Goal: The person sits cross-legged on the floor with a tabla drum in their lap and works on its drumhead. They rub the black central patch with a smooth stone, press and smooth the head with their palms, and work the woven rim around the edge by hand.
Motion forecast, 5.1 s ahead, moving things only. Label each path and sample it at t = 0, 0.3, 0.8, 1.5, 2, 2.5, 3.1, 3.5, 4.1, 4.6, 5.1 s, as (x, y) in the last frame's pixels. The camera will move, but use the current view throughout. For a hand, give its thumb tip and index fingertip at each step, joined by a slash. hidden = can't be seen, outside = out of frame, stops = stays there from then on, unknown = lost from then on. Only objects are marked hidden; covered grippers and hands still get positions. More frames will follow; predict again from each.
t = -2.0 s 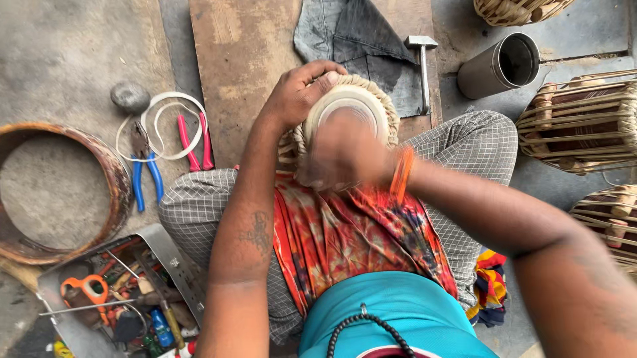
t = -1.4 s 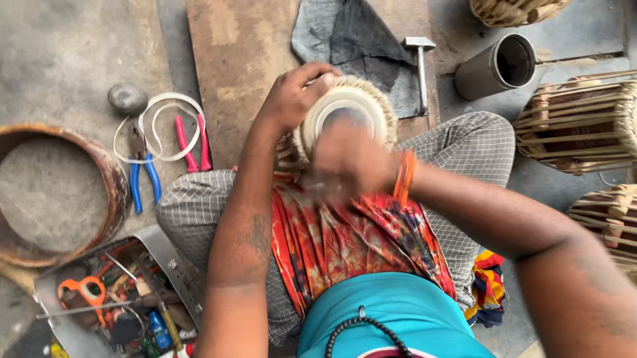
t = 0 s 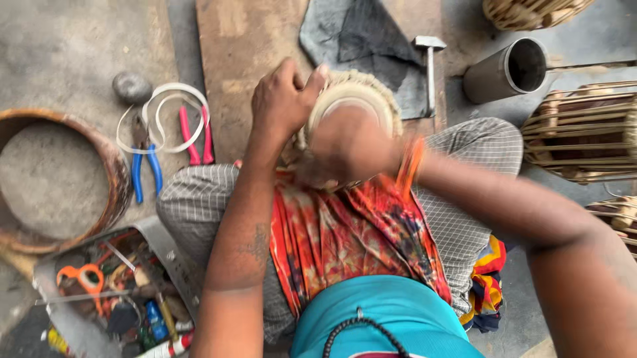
small tabla drum with woven rim: (348, 121) (347, 126) (337, 129) (338, 126) (336, 133) (342, 124) (341, 121) (342, 125) (345, 124) (351, 137) (343, 140)
left hand: (321, 72)/(296, 81) (332, 70)/(343, 68) (323, 68)/(324, 54) (321, 60)/(318, 69) (318, 61)/(313, 67) (316, 65)/(304, 79) (316, 64)/(300, 81) (329, 74)/(332, 73) (333, 79)/(331, 67) (334, 93)/(344, 83) (333, 91)/(341, 85)
right hand: (338, 115)/(347, 102) (330, 184)/(331, 172) (314, 130)/(324, 112) (315, 141)/(314, 124) (321, 136)/(315, 120) (302, 158)/(305, 142) (314, 153)/(324, 136) (307, 136)/(320, 120) (323, 146)/(333, 131) (325, 183)/(329, 167) (318, 170)/(320, 151)

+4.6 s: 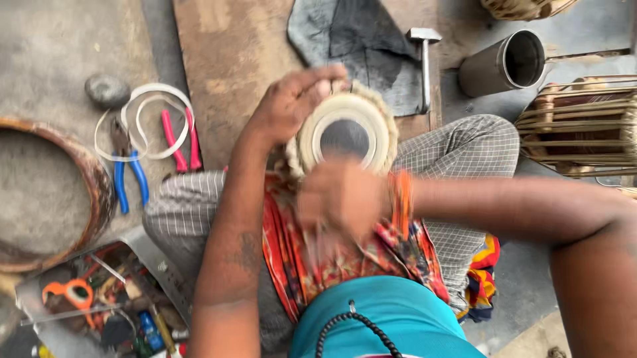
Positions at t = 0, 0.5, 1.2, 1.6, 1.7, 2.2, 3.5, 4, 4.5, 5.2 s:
small tabla drum with woven rim: (342, 134) (335, 137) (330, 127) (331, 137) (331, 137) (328, 133) (339, 150) (353, 170) (353, 170) (320, 137)
smooth black polishing stone: hidden hidden (410, 51) (372, 87) (371, 91) hidden hidden hidden hidden hidden
left hand: (324, 90)/(335, 78) (322, 88)/(331, 81) (299, 70)/(294, 46) (338, 212)/(331, 178) (334, 207)/(305, 164) (338, 206)/(338, 170) (297, 89)/(298, 69) (373, 132)/(373, 119) unknown
right hand: (317, 186)/(321, 169) (309, 173)/(311, 153) (416, 25)/(405, 31) (361, 93)/(367, 81) (361, 98)/(365, 86) (365, 102)/(367, 89) (350, 161)/(344, 119) (424, 145)/(421, 135) (410, 128)/(408, 116) (349, 94)/(334, 74)

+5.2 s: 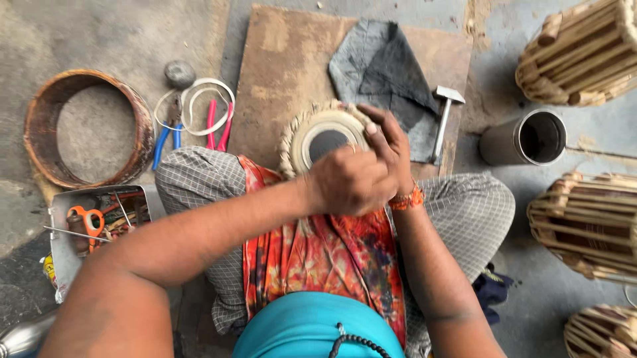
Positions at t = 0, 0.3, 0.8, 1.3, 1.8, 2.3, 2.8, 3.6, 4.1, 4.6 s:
small tabla drum with woven rim: (324, 147) (323, 147) (329, 160) (326, 149) (334, 160) (329, 160) (332, 156) (329, 146) (331, 153) (326, 144)
left hand: (382, 148)/(383, 137) (374, 143)/(375, 133) (366, 120)/(365, 108) (375, 145)/(376, 133) (371, 134)/(370, 123) (370, 133)/(369, 123) (377, 143)/(369, 132) (379, 131)/(372, 126) (375, 110)/(364, 109) (367, 100)/(362, 100)
right hand: (370, 128)/(363, 110) (368, 125)/(360, 108) (370, 118)/(361, 103) stops

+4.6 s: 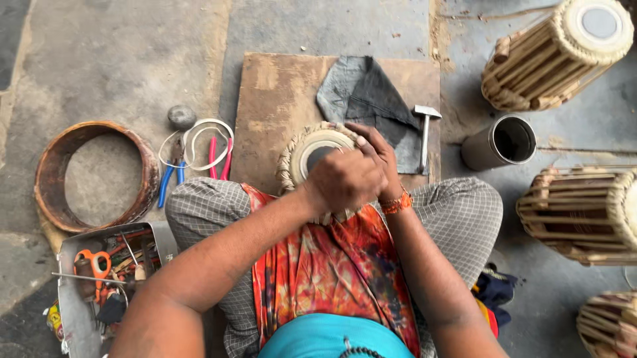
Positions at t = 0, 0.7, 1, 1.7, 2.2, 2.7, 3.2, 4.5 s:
left hand: (353, 126)/(348, 126) (357, 136)/(348, 138) (366, 142)/(359, 139) (346, 137)/(349, 131) (350, 128)/(346, 130) (365, 144)/(358, 137) (367, 137)/(357, 138) (371, 138)/(357, 142)
right hand: (360, 141)/(350, 131) (358, 140)/(349, 129) (356, 146)/(350, 128) (372, 119)/(379, 90) (361, 140)/(353, 127) (357, 144)/(352, 125) (362, 139)/(357, 122) (364, 141)/(357, 125)

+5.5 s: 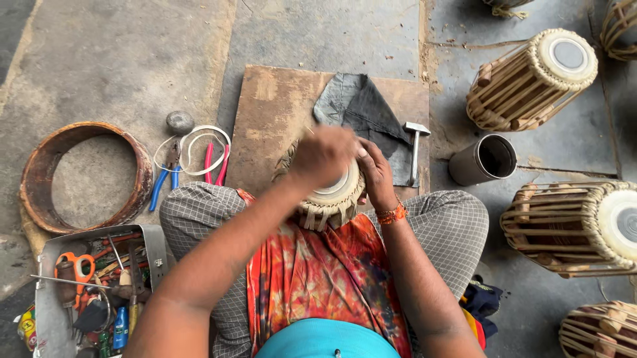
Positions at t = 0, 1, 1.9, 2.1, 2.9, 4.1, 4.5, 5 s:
small tabla drum with woven rim: (320, 183) (330, 182) (324, 183) (321, 179) (320, 175) (328, 181) (333, 192) (341, 182)
left hand: (358, 147)/(348, 147) (348, 138)/(342, 143) (353, 141)/(347, 140) (358, 143)/(351, 140) (366, 141)/(356, 147) (329, 126)/(342, 127) (338, 137)/(350, 141) (336, 134)/(347, 142)
right hand: (362, 150)/(353, 139) (384, 149)/(471, 111) (360, 154)/(354, 139) (358, 155)/(354, 138) (359, 153)/(353, 136) (327, 164)/(338, 159) (313, 168)/(321, 162) (308, 197)/(307, 185)

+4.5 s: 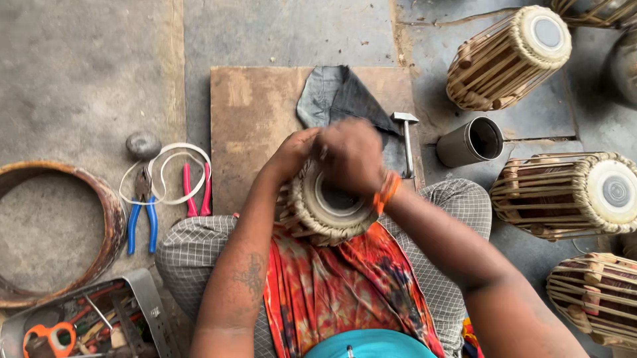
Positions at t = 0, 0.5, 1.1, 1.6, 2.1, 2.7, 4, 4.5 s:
small tabla drum with woven rim: (328, 197) (335, 185) (326, 188) (326, 187) (326, 187) (329, 188) (327, 193) (332, 182)
left hand: (321, 135)/(334, 138) (319, 133)/(330, 139) (318, 126)/(329, 130) (290, 96)/(275, 68) (234, 56)/(239, 52) (320, 127)/(328, 130) (311, 124)/(320, 130) (310, 127)/(321, 130)
right hand: (308, 177)/(315, 169) (307, 209)/(304, 197) (300, 192)/(311, 181) (302, 184)/(315, 177) (304, 179)/(312, 173) (305, 173)/(316, 164) (303, 189)/(316, 176) (306, 204)/(300, 194)

